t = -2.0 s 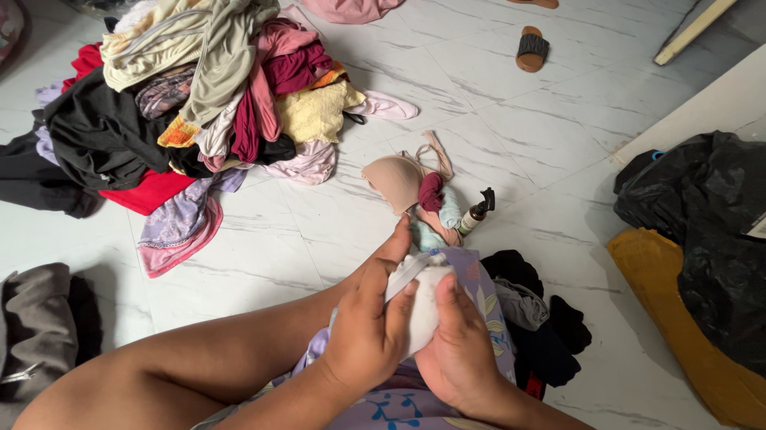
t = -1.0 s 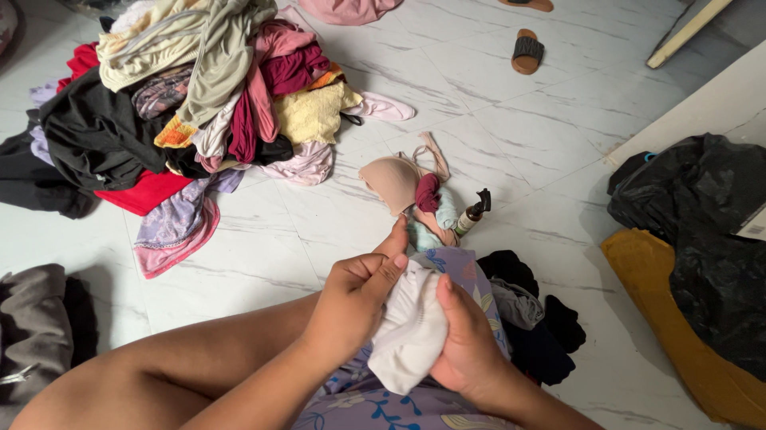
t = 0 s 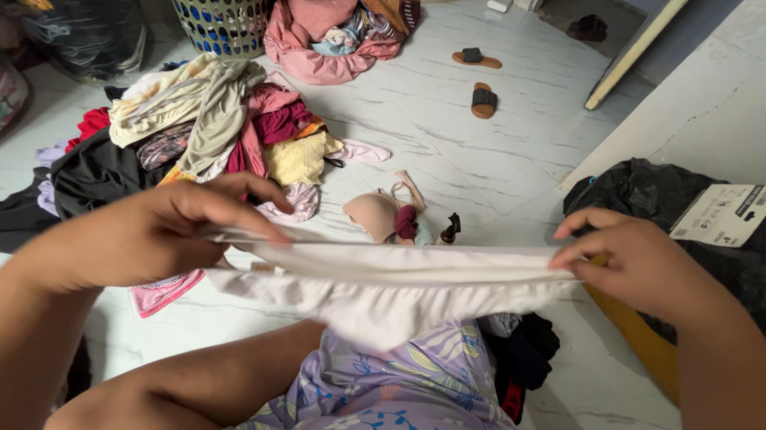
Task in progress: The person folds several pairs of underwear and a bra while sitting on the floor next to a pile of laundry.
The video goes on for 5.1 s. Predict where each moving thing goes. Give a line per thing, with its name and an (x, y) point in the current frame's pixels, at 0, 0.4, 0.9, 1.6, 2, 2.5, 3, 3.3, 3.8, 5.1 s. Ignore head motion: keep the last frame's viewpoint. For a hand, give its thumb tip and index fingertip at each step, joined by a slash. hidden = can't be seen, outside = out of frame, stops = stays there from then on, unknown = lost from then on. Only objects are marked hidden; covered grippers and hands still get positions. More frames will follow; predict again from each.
white underwear: (389, 290) (424, 302) (425, 283) (421, 323) (420, 315) (437, 299) (423, 337) (452, 333) (391, 319) (423, 343)
left hand: (221, 260)/(275, 249) (237, 275)/(250, 279) (339, 250)/(338, 243) (286, 354)/(288, 352) (338, 298)/(335, 288) (396, 304)/(401, 292) (390, 286)/(395, 279) (428, 331)/(438, 308) (408, 385)/(409, 373) (431, 307)/(449, 295)
right hand: (568, 273)/(555, 267) (603, 288)/(604, 305) (636, 240)/(650, 240) (561, 365)/(559, 359) (512, 328)/(510, 318) (496, 327)/(482, 305) (525, 321)/(515, 310) (534, 304)/(527, 296) (418, 327)/(411, 286) (432, 355)/(435, 347)

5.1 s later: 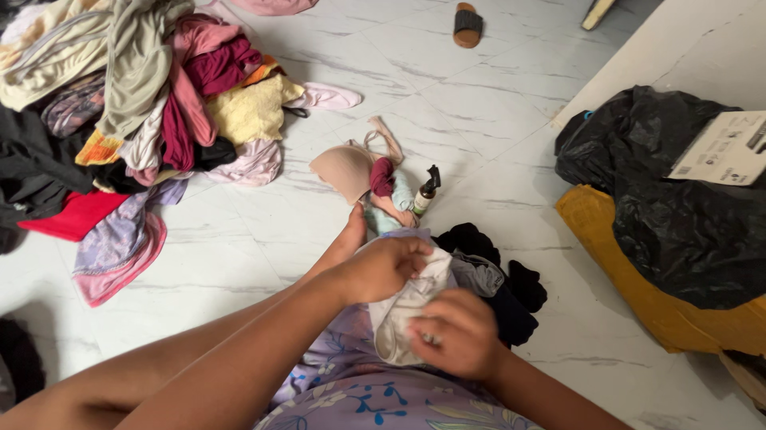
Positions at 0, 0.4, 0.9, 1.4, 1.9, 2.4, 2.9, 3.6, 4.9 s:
white underwear: (405, 308) (401, 275) (405, 275) (411, 279) (411, 274) (408, 267) (410, 259) (419, 263) (428, 241)
left hand: (412, 269)/(432, 254) (393, 344)/(419, 311) (405, 345)/(408, 332) (402, 344)/(400, 338) (399, 313)/(405, 306) (400, 313)/(401, 309) (401, 301)/(403, 293) (403, 284)/(407, 286) (417, 252)/(402, 238)
right hand: (413, 322)/(416, 315) (422, 285)/(422, 278) (426, 317)/(427, 308) (432, 352)/(422, 319) (424, 325)/(430, 317) (424, 326)/(424, 303) (422, 292)/(421, 292) (419, 299)/(422, 286) (439, 269)/(451, 242)

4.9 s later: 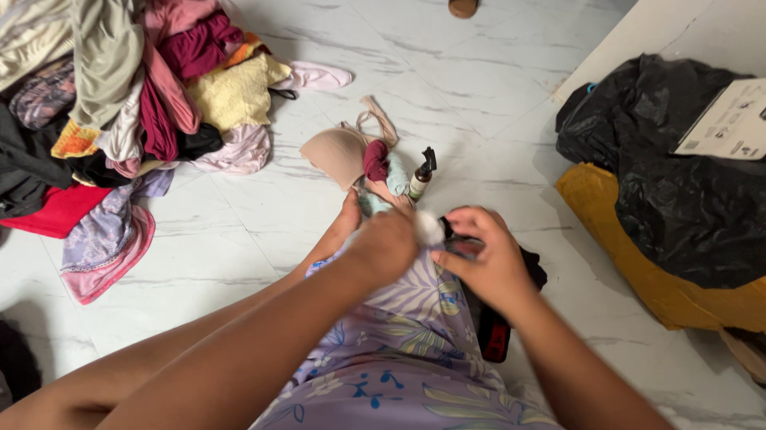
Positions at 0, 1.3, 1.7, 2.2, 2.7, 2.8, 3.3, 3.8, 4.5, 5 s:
white underwear: (425, 229) (385, 214) (395, 244) (382, 271) (351, 268) (355, 272) (369, 280) (367, 267) (389, 186) (387, 174)
maroon underwear: (159, 123) (159, 123) (159, 123) (159, 123) (159, 123) (159, 123) (159, 123) (159, 123) (159, 123) (166, 98)
left hand: (414, 240)/(399, 226) (377, 204)/(381, 198) (376, 231)/(373, 233) (329, 259)/(350, 195) (327, 229)/(339, 254) (339, 237)/(348, 267) (318, 231)/(329, 257) (342, 238)/(342, 264) (237, 180)/(239, 183) (182, 131)/(174, 135)
right hand: (436, 257)/(449, 229) (407, 204)/(408, 185) (404, 223)/(429, 206) (422, 209)/(413, 193) (383, 219)/(369, 215) (376, 225)/(365, 235) (421, 197)/(391, 219) (398, 214)/(349, 196) (364, 143)/(375, 139) (353, 162)/(355, 124)

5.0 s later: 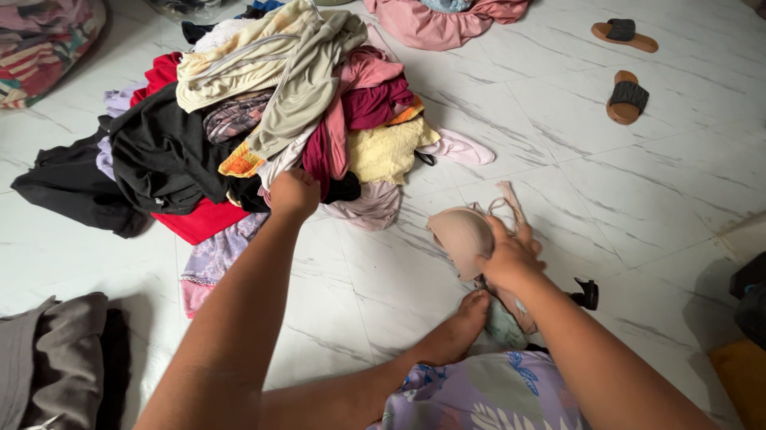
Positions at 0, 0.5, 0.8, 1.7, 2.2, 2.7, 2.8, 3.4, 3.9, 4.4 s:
white underwear: (519, 293) (520, 278) stops
maroon underwear: (318, 155) (455, 385) hidden hidden hidden outside outside outside outside outside
left hand: (315, 180)/(306, 180) (463, 211)/(474, 202) (448, 416)/(479, 402) (290, 418)/(266, 392) (247, 414)/(255, 341) outside outside outside (416, 393)/(405, 407) outside
right hand: (477, 262)/(491, 220) (463, 235)/(447, 152) (560, 349)/(535, 346) outside outside outside outside outside outside outside

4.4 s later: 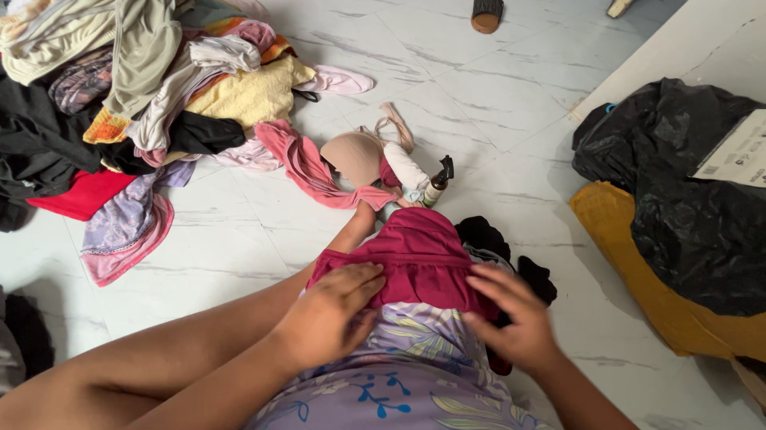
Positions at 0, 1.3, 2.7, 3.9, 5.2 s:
maroon underwear: (413, 265) (464, 291) (426, 297) (427, 262) (433, 257)
left hand: (366, 311)/(374, 275) (436, 319)/(454, 281) (426, 263)/(446, 230) (406, 315)/(414, 303) (423, 279)/(433, 254)
right hand: (473, 311)/(476, 278) (545, 266)/(537, 254) (416, 306)/(423, 298) (436, 299)/(439, 289) (439, 262)/(439, 254)

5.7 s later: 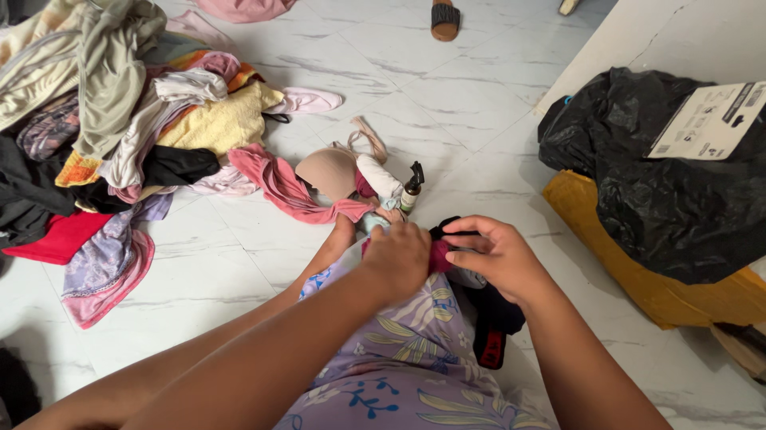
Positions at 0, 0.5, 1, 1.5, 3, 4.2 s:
maroon underwear: (438, 254) (348, 184) (374, 210) (417, 240) (394, 160) (315, 189)
pink underwear: (285, 188) (285, 188) (285, 188) (285, 188) (277, 185) (318, 232)
left hand: (418, 263)/(414, 243) (351, 200)/(355, 194) (383, 220)/(381, 211) (375, 234)/(381, 231) (323, 231)/(332, 219) (265, 246)/(265, 240)
right hand: (451, 253)/(449, 230) (374, 248)/(378, 218) (423, 192)/(407, 186) (480, 176)/(443, 184) (406, 116)/(402, 95) (403, 231)/(396, 193)

